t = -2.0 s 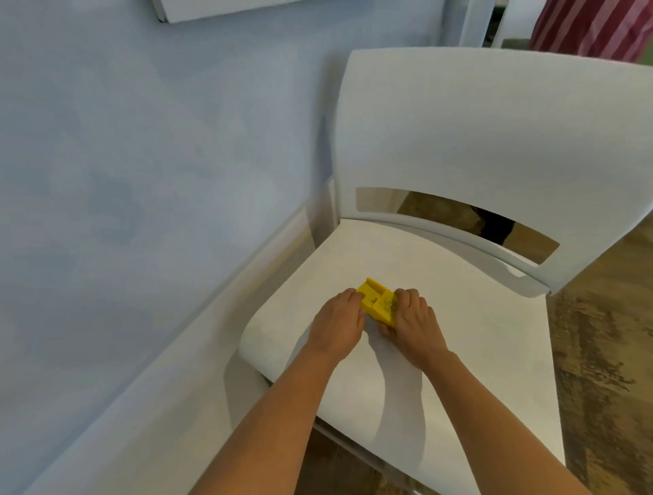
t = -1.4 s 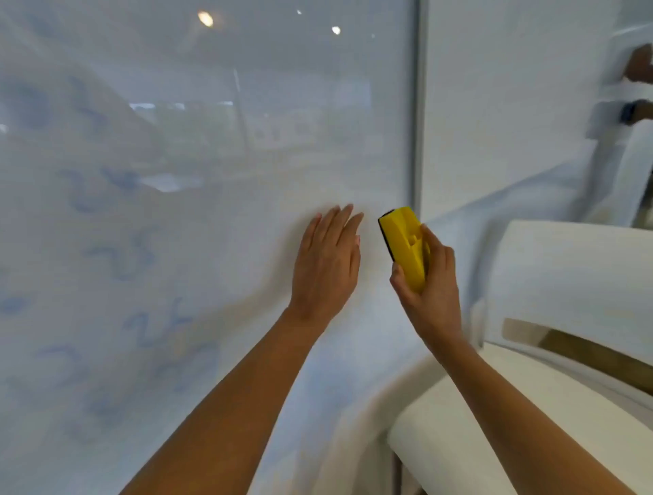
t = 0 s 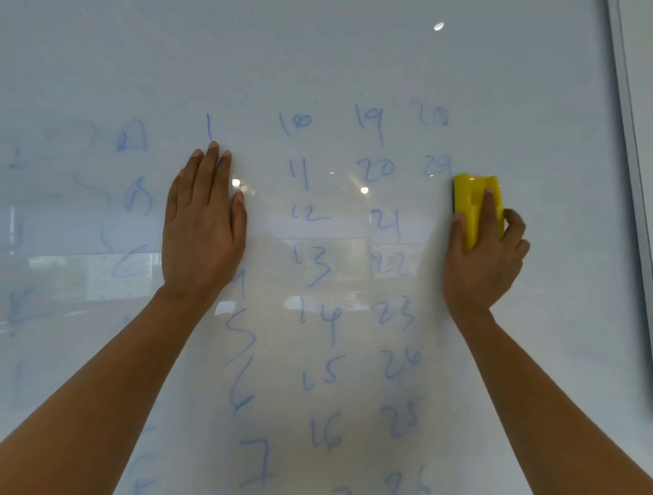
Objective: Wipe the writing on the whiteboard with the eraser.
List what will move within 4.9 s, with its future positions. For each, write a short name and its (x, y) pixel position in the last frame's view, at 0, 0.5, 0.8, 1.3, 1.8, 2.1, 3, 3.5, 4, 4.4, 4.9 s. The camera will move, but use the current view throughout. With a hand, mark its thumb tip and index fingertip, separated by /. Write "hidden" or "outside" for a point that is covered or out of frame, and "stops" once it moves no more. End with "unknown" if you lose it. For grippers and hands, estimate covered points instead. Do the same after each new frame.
yellow whiteboard eraser: (477, 212) (467, 181) (483, 198) (469, 148) (478, 119) (420, 149) (303, 169) (272, 159) (223, 191) (191, 130) (161, 149)
left hand: (230, 193)/(215, 153) (230, 192)/(215, 153) (229, 193)/(214, 154) (231, 192)/(215, 153) (231, 193)/(216, 154) (231, 193)/(216, 154) (231, 194)/(217, 154) (209, 187)/(191, 143) (111, 195)/(89, 152) (100, 209)/(80, 167) (99, 210)/(79, 166)
right hand: (458, 214)/(489, 192) (450, 186)/(492, 164) (468, 195)/(511, 179) (454, 153)/(495, 132) (456, 121)/(499, 104) (409, 163)/(439, 122) (312, 179)/(318, 126) (275, 178)/(278, 120) (236, 197)/(229, 139) (198, 162)/(199, 101) (167, 167)/(160, 105)

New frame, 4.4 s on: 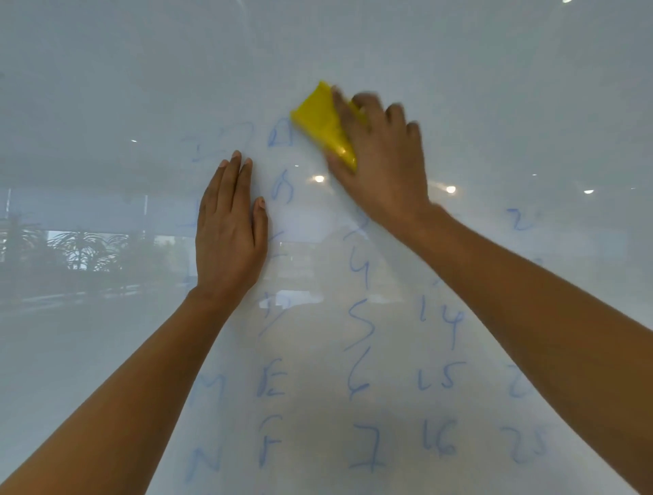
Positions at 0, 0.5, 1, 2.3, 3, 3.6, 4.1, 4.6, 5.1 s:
yellow whiteboard eraser: (335, 128) (307, 146) (281, 149) (206, 93) (181, 260) (226, 277) (222, 316) (269, 337) (334, 314)
left hand: (252, 198)/(241, 162) (251, 199)/(240, 161) (248, 198)/(233, 158) (131, 204)/(126, 168) (95, 207)/(113, 178) (121, 230)/(141, 199) (127, 243)/(145, 210) (173, 237)/(182, 203) (247, 216)/(250, 183)
right hand: (335, 157)/(342, 99) (309, 162)/(309, 105) (284, 159)/(284, 102) (206, 115)/(210, 53) (197, 266)/(177, 213) (239, 274)/(224, 223) (236, 328)/(215, 278) (293, 331)/(279, 279) (343, 326)/(337, 276)

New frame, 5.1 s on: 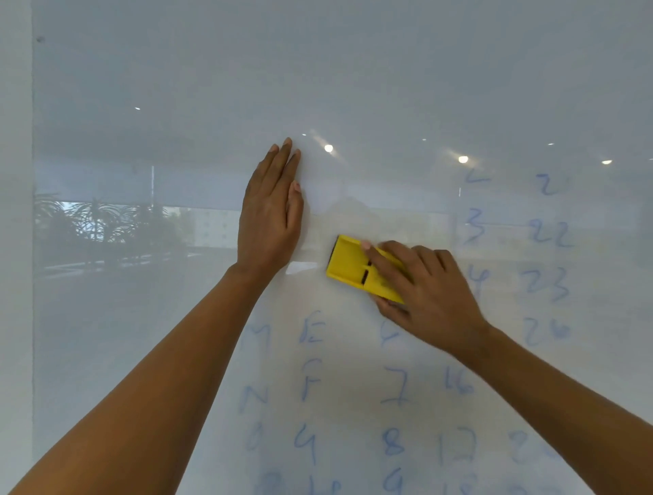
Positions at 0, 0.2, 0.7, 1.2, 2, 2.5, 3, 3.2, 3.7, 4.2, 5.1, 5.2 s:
yellow whiteboard eraser: (370, 272) (467, 166) (492, 210) (508, 226) (611, 201) outside (581, 286) (555, 216) (487, 206) (435, 217) (350, 239) (342, 176)
left hand: (290, 181)/(291, 148) (305, 176)/(304, 142) (339, 178)/(340, 142) (341, 181)/(338, 143) (342, 182)/(339, 144) (341, 184)/(339, 145) (341, 186)/(339, 145) (341, 186)/(340, 146) (326, 195)/(321, 155) (268, 209)/(261, 170) (209, 211)/(213, 179) (197, 210)/(206, 181)
right hand: (378, 282)/(374, 237) (455, 185)/(488, 139) (494, 221)/(531, 178) (501, 246)/(532, 201) (588, 215)/outside (627, 268)/outside (562, 301)/(601, 268) (536, 232)/(590, 203) (456, 237)/(494, 194) (428, 235)/(457, 193) (353, 244)/(358, 197) (338, 199)/(356, 149)

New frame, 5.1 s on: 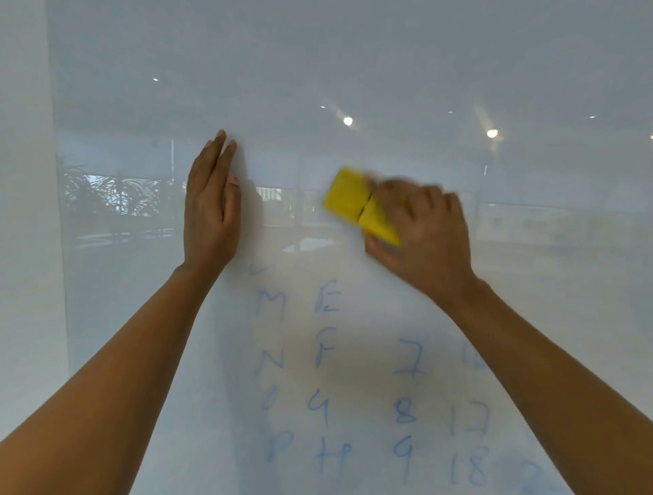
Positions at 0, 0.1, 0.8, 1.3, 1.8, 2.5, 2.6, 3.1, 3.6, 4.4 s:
yellow whiteboard eraser: (369, 207) (363, 139) (272, 243) (335, 213) (374, 245) (286, 356) (281, 411) (268, 382) (349, 285) (282, 399)
left hand: (225, 176)/(230, 143) (214, 174)/(223, 144) (206, 180)/(218, 151) (227, 191)/(221, 156) (259, 203)/(255, 165) (268, 202)/(276, 166) (268, 204)/(277, 167) (266, 207)/(275, 169) (271, 214)/(275, 175) (273, 223)/(273, 183)
right hand: (372, 212)/(379, 162) (358, 164)/(380, 108) (274, 284)/(261, 236) (333, 232)/(348, 185) (368, 267)/(383, 227) (291, 371)/(275, 338) (289, 422)/(261, 400) (277, 394)/(254, 366) (338, 311)/(355, 273) (292, 420)/(267, 397)

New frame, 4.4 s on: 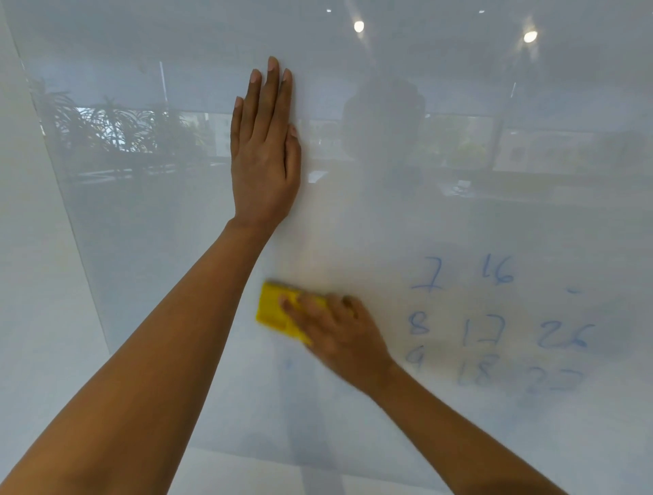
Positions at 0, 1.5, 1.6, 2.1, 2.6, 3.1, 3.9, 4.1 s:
yellow whiteboard eraser: (298, 314) (404, 322) (460, 279) (474, 266) (410, 296) (558, 33) (485, 267) (532, 278)
left hand: (279, 127)/(276, 74) (325, 149)/(321, 97) (333, 149)/(333, 97) (372, 147)/(375, 95) (373, 146)/(376, 96) stops
right hand: (308, 333)/(283, 312) (412, 333)/(412, 298) (461, 284)/(500, 252) (464, 283)/(498, 248) (419, 305)/(431, 266) (525, 63)/outside (467, 285)/(506, 255) (519, 294)/(534, 264)

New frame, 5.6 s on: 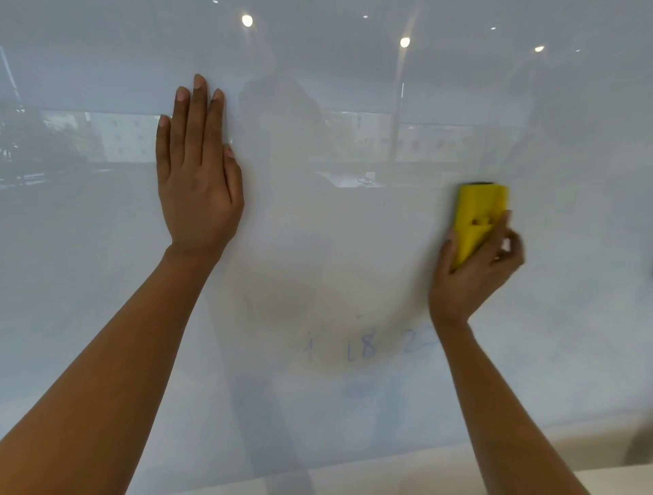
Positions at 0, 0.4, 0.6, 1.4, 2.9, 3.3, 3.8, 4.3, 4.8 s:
yellow whiteboard eraser: (480, 225) (338, 345) (466, 301) (464, 283) (331, 171) (373, 76) (100, 56) (239, 219) (254, 172)
left hand: (214, 143)/(203, 90) (212, 143)/(202, 91) (214, 144)/(203, 91) (212, 145)/(203, 94) (215, 145)/(206, 94) (172, 116)/(178, 64) outside (82, 24)/outside (125, 45)/outside
right hand: (458, 231)/(506, 217) (350, 348)/(353, 320) (454, 308)/(486, 298) (431, 296)/(473, 281) (333, 196)/(354, 147) (362, 102)/(401, 55) (127, 113)/(93, 41) (256, 231)/(227, 194) (262, 204)/(249, 153)

